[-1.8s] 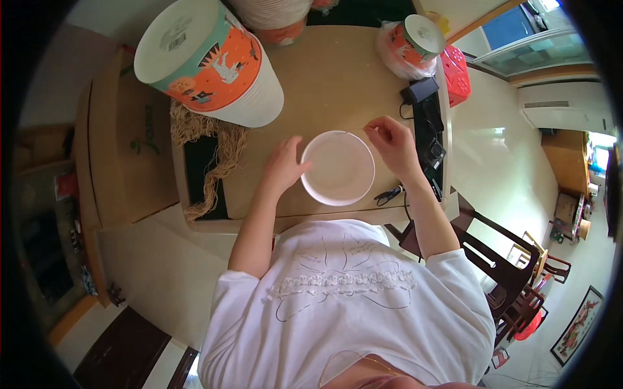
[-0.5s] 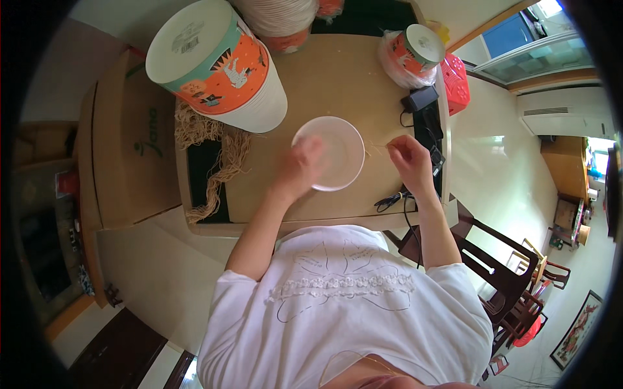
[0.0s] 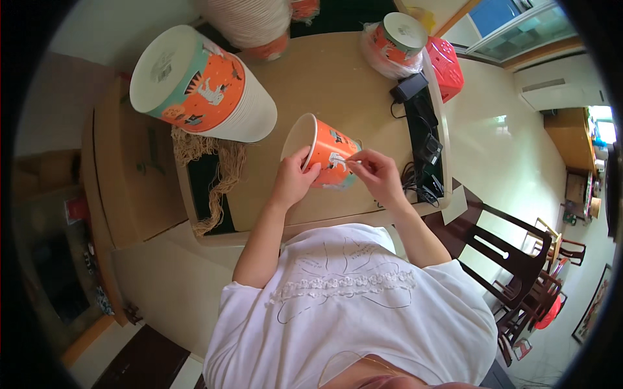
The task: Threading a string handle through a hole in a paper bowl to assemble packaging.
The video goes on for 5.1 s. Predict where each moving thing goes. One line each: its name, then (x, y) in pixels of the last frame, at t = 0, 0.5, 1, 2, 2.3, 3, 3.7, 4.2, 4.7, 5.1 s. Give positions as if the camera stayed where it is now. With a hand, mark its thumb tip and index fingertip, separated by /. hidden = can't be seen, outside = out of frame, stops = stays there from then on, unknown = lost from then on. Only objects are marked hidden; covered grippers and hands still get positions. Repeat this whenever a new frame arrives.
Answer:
orange and teal paper bowl: (320, 153) (323, 154) (314, 159) (303, 160) (302, 159) (302, 155) stops
piece of tan string: (352, 159) (347, 159) (357, 150) (358, 149) (358, 149) (355, 148) (354, 146) stops
left hand: (317, 164)/(320, 155) (296, 177)/(301, 149) (308, 181)/(318, 152) (327, 171)/(328, 150) (325, 170)/(318, 141) (333, 166)/(331, 159) (330, 157)/(327, 157) (323, 163)/(317, 139) (318, 158)/(323, 145) (318, 159)/(324, 146)
right hand: (349, 166)/(349, 165) (344, 163)/(345, 163) (325, 174)/(328, 172) (333, 167)/(334, 166) (333, 165)/(332, 165) (339, 162)/(338, 163) (336, 161)/(337, 158) stops

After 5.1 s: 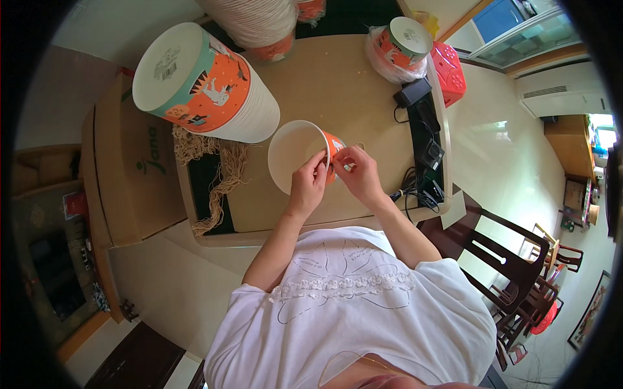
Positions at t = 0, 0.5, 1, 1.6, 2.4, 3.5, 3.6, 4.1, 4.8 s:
orange and teal paper bowl: (304, 157) (304, 156) (330, 154) (330, 154) (315, 156) (316, 161) (308, 164) (300, 166) (295, 168)
piece of tan string: (360, 147) (359, 147) (339, 170) (358, 166) (364, 147) (363, 153) stops
left hand: (321, 162)/(328, 149) (327, 169)/(325, 152) (334, 175)/(334, 170) (345, 177)/(345, 168) (312, 170)/(315, 155) (305, 177)/(310, 147) (306, 177)/(314, 147) (313, 172)/(317, 149) (313, 174)/(314, 151)
right hand: (337, 164)/(340, 157) (339, 163)/(341, 160) (343, 173)/(343, 172) (352, 171)/(354, 169) (330, 160)/(332, 156) (320, 173)/(323, 168) (321, 173)/(324, 167) (324, 171)/(326, 167) (322, 176)/(325, 171)

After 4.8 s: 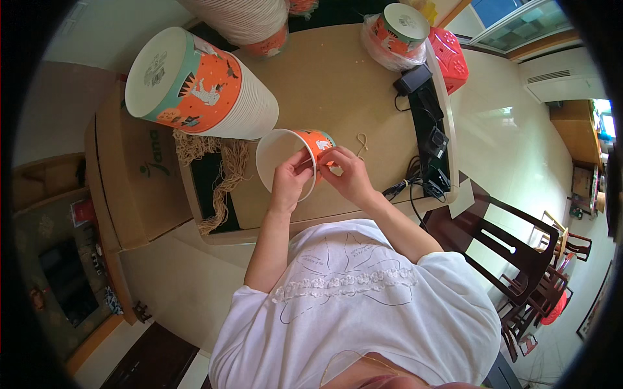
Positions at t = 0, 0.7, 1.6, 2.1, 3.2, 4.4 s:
orange and teal paper bowl: (294, 162) (291, 164) (277, 169) (289, 160) (272, 175) (272, 175)
piece of tan string: (362, 147) (361, 147) (338, 166) (345, 136) (347, 140) (309, 151)
left hand: (313, 167)/(313, 145) (310, 169)/(315, 165) (320, 156)/(321, 157) (338, 156)/(339, 144) (337, 168)/(338, 169) (324, 162)/(329, 162)
right hand: (322, 169)/(325, 164) (323, 171)/(323, 167) (347, 168)/(346, 158) (348, 124)/(347, 119) (344, 168)/(347, 167) (331, 170)/(332, 164)

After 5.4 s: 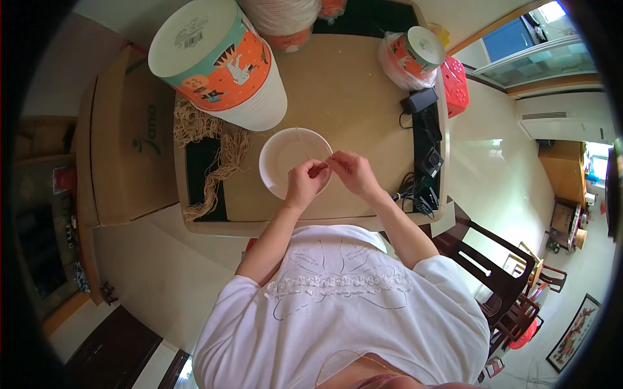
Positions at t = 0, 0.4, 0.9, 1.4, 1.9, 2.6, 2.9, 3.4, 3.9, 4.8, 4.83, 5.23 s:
piece of tan string: (307, 151) (308, 154) (307, 155) (303, 156) (299, 154) (296, 155) (296, 155) (296, 156) (312, 166) (304, 155) stops
left hand: (328, 169)/(325, 167) (326, 169)/(324, 167) (322, 167)/(322, 167) (322, 171)/(321, 167) (320, 171)/(322, 165) (322, 169)/(323, 170) (323, 170)/(324, 170) (321, 170)/(322, 170) (314, 169)/(315, 169) (327, 172)/(326, 169) stops

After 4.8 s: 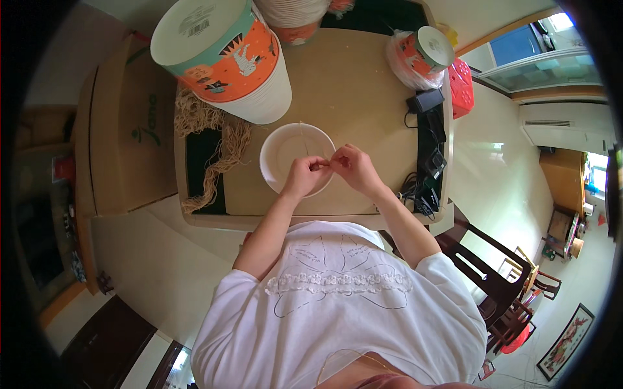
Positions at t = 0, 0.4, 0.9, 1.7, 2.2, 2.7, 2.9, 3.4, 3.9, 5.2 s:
piece of tan string: (307, 150) (304, 150) (305, 149) (307, 149) (307, 148) (307, 148) (307, 149) (314, 156) (314, 155) (322, 153)
right hand: (332, 165)/(334, 162) (333, 163)/(333, 160) (335, 166)/(333, 163) (336, 165)/(335, 163) (336, 164)/(334, 163) (333, 159)/(332, 158) (330, 160)/(330, 158) (332, 160)/(331, 158) (333, 162)/(332, 160) (333, 183)/(341, 176)

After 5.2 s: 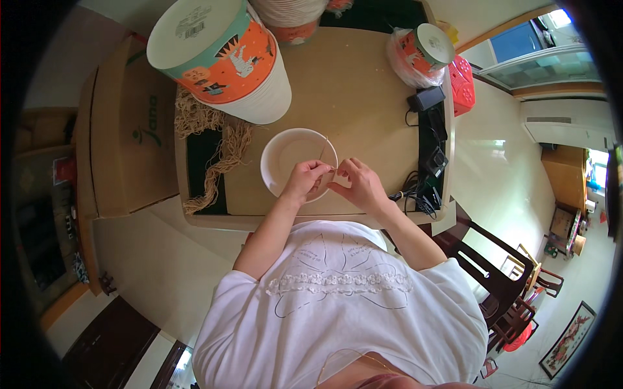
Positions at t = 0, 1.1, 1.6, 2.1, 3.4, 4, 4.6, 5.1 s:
right hand: (334, 183)/(342, 175) (337, 176)/(334, 171) (337, 168)/(338, 165) stops

